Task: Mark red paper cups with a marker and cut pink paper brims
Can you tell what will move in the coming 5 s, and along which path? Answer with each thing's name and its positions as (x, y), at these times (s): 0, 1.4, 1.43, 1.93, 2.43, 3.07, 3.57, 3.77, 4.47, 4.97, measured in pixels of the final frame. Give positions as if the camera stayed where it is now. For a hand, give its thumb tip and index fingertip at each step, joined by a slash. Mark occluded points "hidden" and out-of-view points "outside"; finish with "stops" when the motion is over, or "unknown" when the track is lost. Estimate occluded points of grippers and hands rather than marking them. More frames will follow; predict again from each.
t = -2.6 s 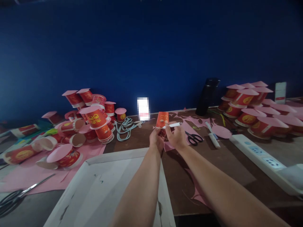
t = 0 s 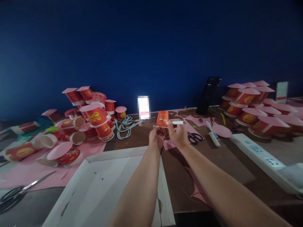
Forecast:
white marker: (176, 123) (176, 122) (176, 122) (177, 122) (176, 123) (178, 124) (182, 126) (182, 126) (174, 127) (172, 126)

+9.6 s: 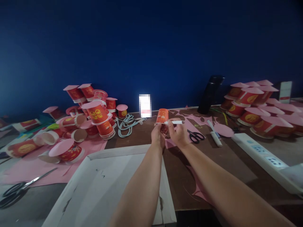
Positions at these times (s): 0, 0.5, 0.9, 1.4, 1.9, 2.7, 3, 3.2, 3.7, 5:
left hand: (161, 122)/(161, 123) (163, 122)/(163, 123) (164, 122)/(163, 123) (165, 123)/(166, 124) (165, 123)/(166, 124) (167, 123)/(167, 123) (163, 122)/(164, 124) stops

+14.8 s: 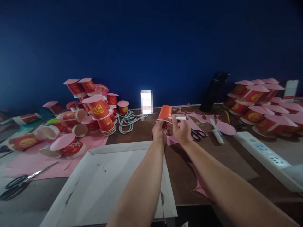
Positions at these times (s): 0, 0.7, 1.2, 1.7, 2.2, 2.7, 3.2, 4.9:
red paper cup: (165, 113) (164, 114) (165, 114) (165, 113) (165, 112) (165, 112) (163, 110) (179, 115)
left hand: (163, 119)/(164, 119) (160, 119)/(160, 120) (160, 120)/(160, 120) (162, 120)/(162, 119) (165, 118)/(165, 120) (166, 119)/(169, 121) (168, 120)/(170, 125) (187, 124)/(184, 121)
right hand: (173, 117)/(172, 117) (175, 117)/(173, 114) (174, 117)/(172, 116) (173, 118)/(170, 117) (174, 117)/(171, 116) (173, 118)/(171, 116) (174, 117)/(171, 115) (189, 109)/(175, 112)

